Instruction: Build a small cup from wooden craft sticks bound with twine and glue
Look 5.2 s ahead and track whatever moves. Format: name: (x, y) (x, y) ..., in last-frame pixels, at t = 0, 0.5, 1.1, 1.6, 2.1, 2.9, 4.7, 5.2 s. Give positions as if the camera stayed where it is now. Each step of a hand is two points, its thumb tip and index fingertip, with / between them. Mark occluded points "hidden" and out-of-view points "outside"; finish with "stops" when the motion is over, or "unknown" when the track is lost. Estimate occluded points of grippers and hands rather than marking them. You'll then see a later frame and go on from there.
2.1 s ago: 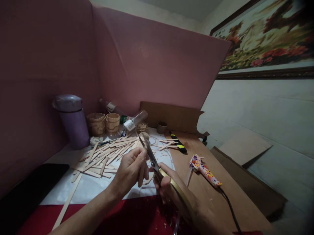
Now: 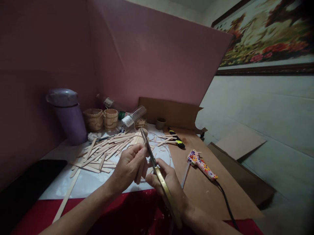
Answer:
gold-handled scissors: (156, 168) (157, 168) (157, 168) (158, 168) (158, 167) (161, 163) (154, 170) (154, 170)
small trimmed wood piece: (147, 148) (147, 147) (147, 147) (148, 147) (147, 147) (140, 142) (121, 133) (130, 136)
left hand: (149, 147)/(146, 160) (151, 146)/(146, 160) (151, 147)/(148, 160) (150, 148)/(149, 160) (152, 147)/(147, 158) (143, 141)/(143, 151) (121, 134)/(122, 141) (129, 138)/(132, 140)

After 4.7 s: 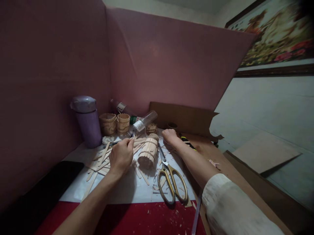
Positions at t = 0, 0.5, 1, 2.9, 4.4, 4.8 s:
twine-bound craft stick cup: (148, 153) (148, 153) (148, 153) (153, 148) (158, 162) (159, 161)
small trimmed wood piece: (134, 138) (144, 142) (159, 160) (168, 155) (168, 158) (170, 155)
left hand: (134, 139)/(135, 146) (143, 143)/(145, 146) (161, 157)/(157, 165) (153, 148)/(150, 148) (165, 160)/(160, 149) (163, 158)/(161, 150)
right hand: (162, 140)/(163, 135) (163, 145)/(163, 150) (160, 162)/(162, 167) (171, 153)/(168, 159) (168, 156)/(169, 163) (170, 155)/(170, 158)

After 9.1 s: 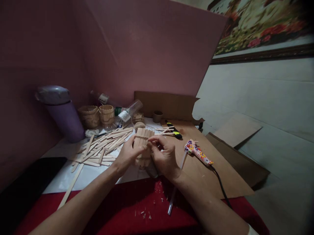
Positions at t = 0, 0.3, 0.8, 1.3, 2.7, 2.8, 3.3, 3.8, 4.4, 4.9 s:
right hand: (149, 143)/(148, 143) (152, 141)/(149, 139) (152, 148)/(142, 140) (151, 146)/(143, 141) (150, 146)/(142, 140) (150, 147)/(142, 140) (153, 145)/(146, 137) (152, 145)/(145, 144) (158, 137)/(155, 135) (147, 140)/(146, 133)

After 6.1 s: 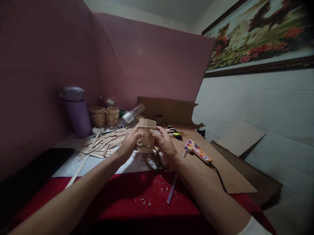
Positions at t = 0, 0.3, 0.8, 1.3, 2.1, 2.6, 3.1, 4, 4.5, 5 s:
twine-bound craft stick cup: (146, 136) (149, 135) (160, 126) (166, 123) (173, 120) (170, 120) (155, 133) (152, 136) (152, 136) (154, 133)
left hand: (145, 132)/(149, 123) (144, 130)/(149, 125) (130, 143)/(131, 143) (134, 152)/(136, 155) (162, 139)/(164, 139) (154, 121)/(154, 123) (153, 128)/(149, 129) (150, 130)/(147, 132) (148, 132)/(146, 131) (152, 132)/(152, 131)
right hand: (150, 129)/(150, 127) (155, 128)/(153, 126) (168, 119)/(159, 118) (174, 118)/(164, 114) (182, 115)/(177, 115) (178, 116)/(176, 118) (159, 126)/(161, 125) (154, 128)/(157, 127) (154, 128)/(157, 128) (157, 126)/(159, 126)

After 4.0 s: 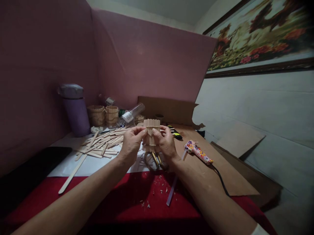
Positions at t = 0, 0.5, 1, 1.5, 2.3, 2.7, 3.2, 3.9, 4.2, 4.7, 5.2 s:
left hand: (150, 130)/(147, 131) (148, 131)/(146, 131) (152, 132)/(152, 131) (149, 131)/(148, 131) (150, 131)/(139, 127) (152, 131)/(147, 127) (150, 131)/(143, 127) (150, 134)/(147, 131) (148, 132)/(145, 133) (143, 131)/(140, 134) (154, 131)/(147, 122)

